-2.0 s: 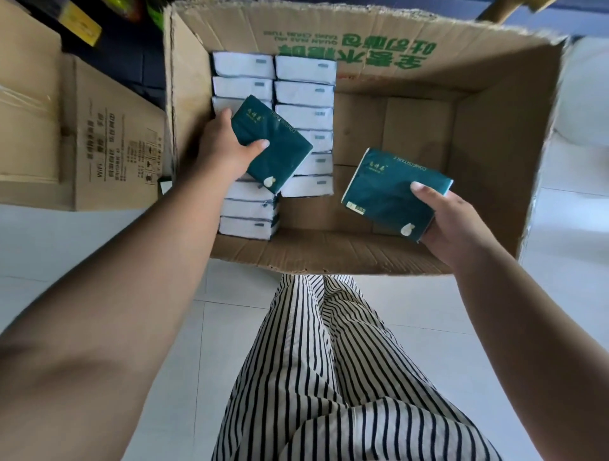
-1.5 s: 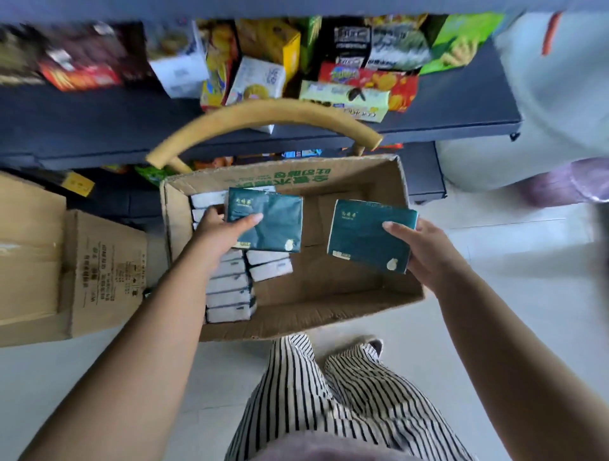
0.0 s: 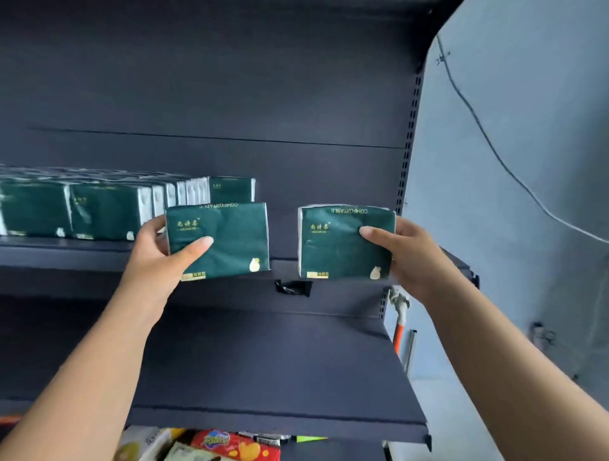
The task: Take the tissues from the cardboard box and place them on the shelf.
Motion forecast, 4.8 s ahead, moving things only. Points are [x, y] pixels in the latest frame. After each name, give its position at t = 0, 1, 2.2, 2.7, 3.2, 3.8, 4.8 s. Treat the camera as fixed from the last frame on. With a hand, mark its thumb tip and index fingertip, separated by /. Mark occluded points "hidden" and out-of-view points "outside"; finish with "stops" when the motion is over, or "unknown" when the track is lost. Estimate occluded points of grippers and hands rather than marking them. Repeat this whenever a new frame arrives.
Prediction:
green tissue pack: [346, 242] [257, 197] [237, 179] [237, 179] hidden hidden hidden
green tissue pack: [218, 241] [193, 213] [220, 214] [239, 198] [224, 197] stops
left hand: [216, 238]/[185, 210] [193, 205]/[175, 207] [213, 207]/[193, 199] [207, 240]/[208, 245] [203, 239]/[201, 255] [204, 235]/[202, 252] outside
right hand: [360, 228]/[355, 222] [261, 191]/[277, 191] [239, 209]/[233, 197] [244, 192]/[252, 189] [235, 189]/[250, 180] [244, 202]/[252, 208] outside

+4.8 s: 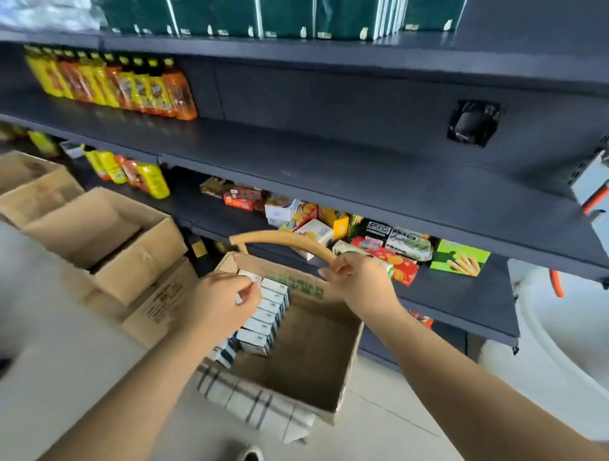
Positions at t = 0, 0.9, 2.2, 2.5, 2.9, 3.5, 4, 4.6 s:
green tissue pack: [253, 340] [253, 340] [278, 346] [289, 350] [300, 352] [313, 366] [314, 359] [319, 278]
green tissue pack: [258, 327] [258, 327] [258, 327] [258, 327] [259, 339] [273, 361] [269, 362] [262, 252]
left hand: [256, 285]/[240, 308] [221, 352]/[209, 364] [255, 329]/[256, 334] [253, 318]/[247, 336] [264, 344]/[245, 335] [270, 348]/[259, 341] [273, 355]/[262, 354] [261, 244]/[256, 240]
right hand: [319, 266]/[325, 271] [250, 335]/[256, 351] [288, 346]/[286, 344] [300, 351]/[299, 350] [309, 354]/[310, 353] [315, 353]/[327, 360] [320, 350]/[327, 352] [332, 272]/[331, 269]

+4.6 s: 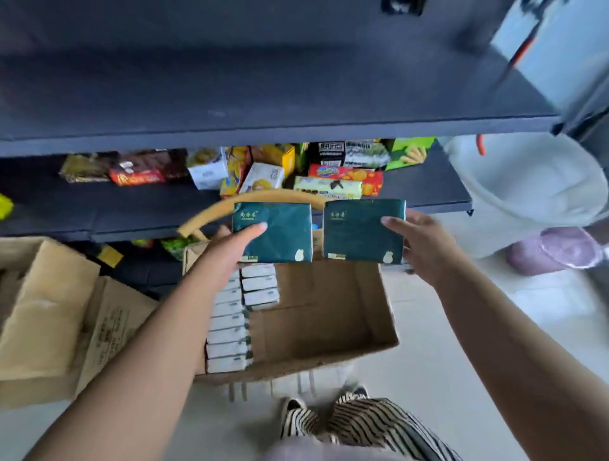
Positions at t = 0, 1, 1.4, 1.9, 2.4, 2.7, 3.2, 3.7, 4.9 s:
green tissue pack: [364, 231] outside outside outside outside outside outside outside hidden
green tissue pack: [272, 232] outside outside outside outside outside outside outside outside
left hand: [264, 221]/[252, 219] outside outside outside outside outside outside outside outside
right hand: [379, 219]/[376, 216] outside outside outside outside outside outside outside outside

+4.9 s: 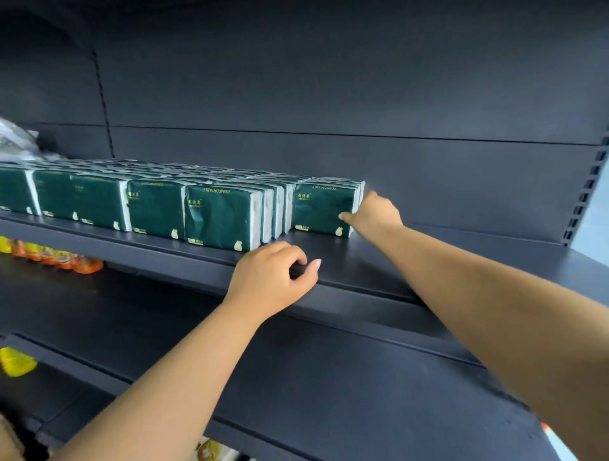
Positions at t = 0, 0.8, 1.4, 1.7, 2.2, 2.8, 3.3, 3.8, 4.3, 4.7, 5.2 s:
right hand: [344, 211]/[365, 205] outside outside outside outside outside outside outside outside outside outside

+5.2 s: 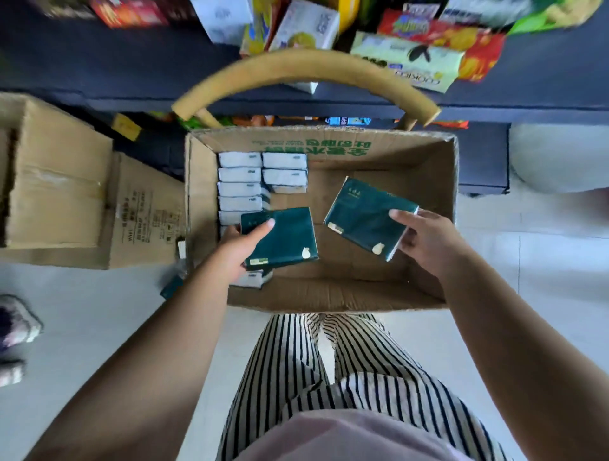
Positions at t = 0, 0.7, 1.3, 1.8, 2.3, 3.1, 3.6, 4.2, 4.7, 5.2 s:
green tissue pack: [370, 218] [411, 353] hidden hidden hidden hidden hidden hidden hidden hidden
green tissue pack: [279, 238] [145, 317] hidden hidden hidden hidden hidden hidden hidden hidden
left hand: [274, 219]/[256, 228] [137, 314]/[128, 300] unknown
right hand: [391, 214]/[392, 211] [474, 337]/[453, 318] unknown

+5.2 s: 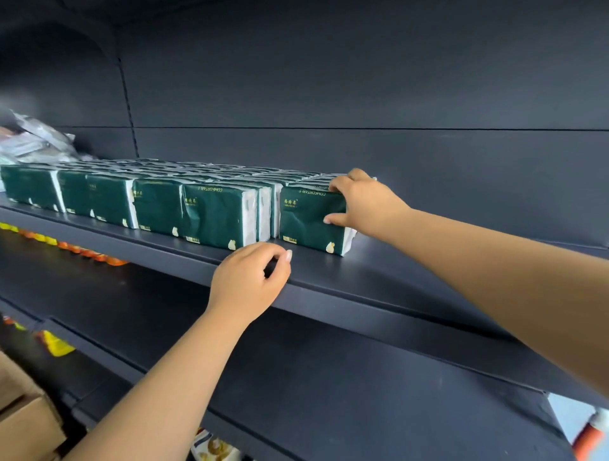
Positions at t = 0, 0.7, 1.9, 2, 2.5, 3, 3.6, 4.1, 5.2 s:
right hand: [324, 215]/[329, 184] [336, 231]/[354, 204] unknown

